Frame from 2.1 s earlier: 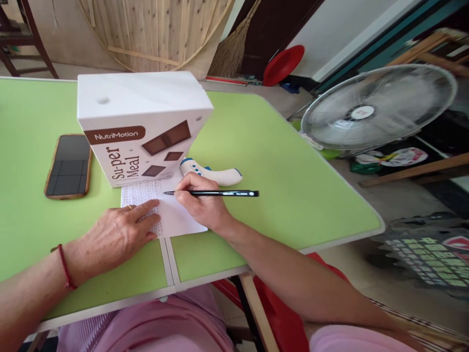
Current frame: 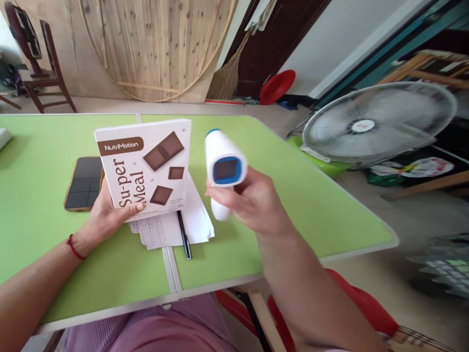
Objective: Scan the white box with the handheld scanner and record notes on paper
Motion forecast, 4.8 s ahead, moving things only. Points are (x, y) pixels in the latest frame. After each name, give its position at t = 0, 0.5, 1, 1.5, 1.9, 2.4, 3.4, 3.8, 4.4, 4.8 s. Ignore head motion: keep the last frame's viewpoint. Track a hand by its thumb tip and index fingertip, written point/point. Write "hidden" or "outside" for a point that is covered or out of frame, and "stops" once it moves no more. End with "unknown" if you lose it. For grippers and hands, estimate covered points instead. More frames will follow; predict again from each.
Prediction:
white Super Meal box: (144, 169) (147, 169) (148, 169) (149, 169) (147, 169) (146, 169) (148, 168) (142, 158) (143, 157) (145, 156)
black pen: (182, 231) (182, 231) (182, 231) (182, 231) (182, 231) (182, 231) (182, 231) (182, 231) (182, 231) (172, 225)
white and blue handheld scanner: (224, 172) (180, 229) (177, 223) (176, 225) (173, 224) (173, 225) (210, 189) (200, 187) (200, 192) (207, 192)
left hand: (144, 202)/(129, 172) (144, 200)/(136, 181) (146, 200)/(137, 183) (146, 201)/(135, 175) (147, 199)/(137, 179) (145, 198)/(131, 174) (145, 199)/(126, 172) (141, 195)/(129, 182) unknown
right hand: (205, 189)/(209, 181) (168, 241)/(174, 243) (163, 236)/(171, 240) (163, 238)/(174, 242) (161, 237)/(171, 240) (161, 238)/(167, 238) (216, 202)/(200, 186) (206, 200)/(195, 183) (195, 201)/(190, 187) (175, 208)/(171, 214)

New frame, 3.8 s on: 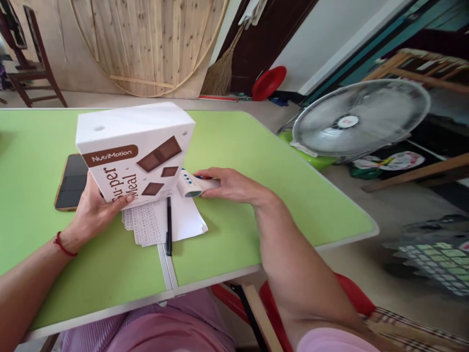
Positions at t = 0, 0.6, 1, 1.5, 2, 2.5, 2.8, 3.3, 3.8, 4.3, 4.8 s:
black pen: (169, 224) (169, 224) (169, 222) (211, 209) (199, 202) (196, 205) (196, 205) (199, 203) (199, 202) (199, 204) (202, 201)
right hand: (202, 196)/(192, 179) (191, 197)/(186, 183) (171, 205)/(168, 211) (179, 208)/(177, 206) (168, 206)/(172, 208) (167, 208)/(168, 209) (167, 208)/(169, 210) (168, 206)/(170, 208) (168, 206)/(171, 209) (169, 206)/(172, 209) (172, 204)/(174, 207)

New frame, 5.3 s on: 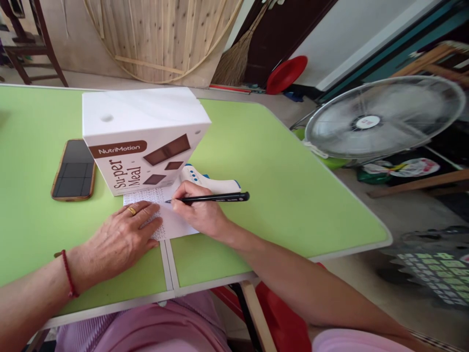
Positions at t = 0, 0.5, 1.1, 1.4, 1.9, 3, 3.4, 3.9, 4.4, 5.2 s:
white Super Meal box: (144, 141) (144, 141) (144, 141) (144, 141) (142, 143) (145, 160) (146, 159) (144, 162) stops
black pen: (207, 198) (206, 199) (222, 202) (213, 209) (195, 213) (184, 225) stops
white and blue handheld scanner: (207, 184) (207, 184) (207, 184) (207, 184) (207, 184) (201, 183) (198, 179) (195, 179) (195, 183) (189, 213)
left hand: (155, 236)/(158, 226) (155, 236)/(157, 226) (155, 236)/(159, 225) (156, 235)/(158, 226) (132, 178)/(108, 144) (140, 191)/(120, 159) (140, 192)/(119, 156) (138, 192)/(119, 155) (141, 203)/(127, 165) (139, 207)/(127, 172)
right hand: (174, 201)/(177, 203) (173, 200)/(175, 202) (178, 195)/(181, 198) (190, 186)/(180, 189) (190, 190)/(170, 188) (208, 192)/(197, 181) (197, 188)/(187, 175) (195, 188)/(187, 176) (196, 195)/(188, 181) (176, 243)/(172, 236)

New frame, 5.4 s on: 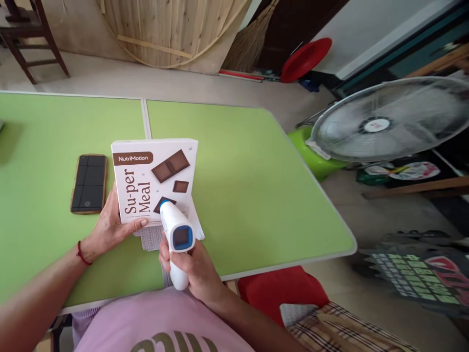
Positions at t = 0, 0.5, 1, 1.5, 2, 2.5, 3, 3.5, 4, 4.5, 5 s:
white Super Meal box: (154, 182) (153, 181) (151, 181) (150, 180) (149, 180) (152, 182) (154, 166) (160, 163) stops
black pen: (182, 233) (182, 233) (182, 233) (182, 233) (182, 233) (182, 233) (182, 233) (191, 240) (198, 240) (203, 233) (199, 233)
white and blue handheld scanner: (177, 239) (175, 238) (175, 237) (175, 237) (211, 235) (203, 206) (206, 201) (210, 202) stops
left hand: (147, 218)/(137, 186) (147, 216)/(137, 183) (146, 216)/(135, 183) (144, 216)/(134, 183) (143, 211)/(133, 187) (141, 213)/(129, 183) (132, 201)/(130, 185) (151, 236)/(157, 232) (158, 246)/(169, 239) (152, 242)/(160, 240) (153, 243)/(162, 240)
right hand: (167, 251)/(167, 245) (164, 250)/(165, 254) (162, 250)/(163, 249) (161, 251)/(163, 246) (220, 249)/(202, 221) (211, 213)/(199, 199) (208, 212)/(198, 206) (188, 233)/(170, 220) (179, 235)/(164, 230) (174, 224)/(176, 226) (172, 223)/(173, 227)

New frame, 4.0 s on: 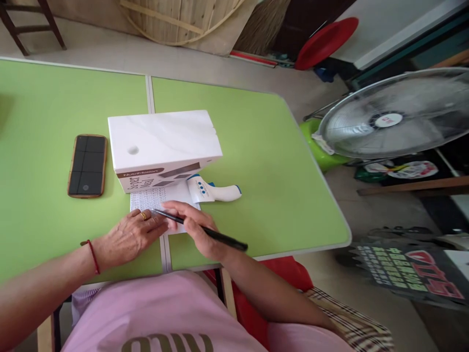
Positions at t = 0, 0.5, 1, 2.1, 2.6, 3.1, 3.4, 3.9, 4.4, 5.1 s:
black pen: (200, 228) (203, 220) (199, 220) (202, 220) (202, 219) stops
right hand: (180, 222)/(163, 217) (173, 211)/(175, 214) (171, 210)/(172, 214) (173, 210)/(175, 215) (174, 209)/(176, 214) stops

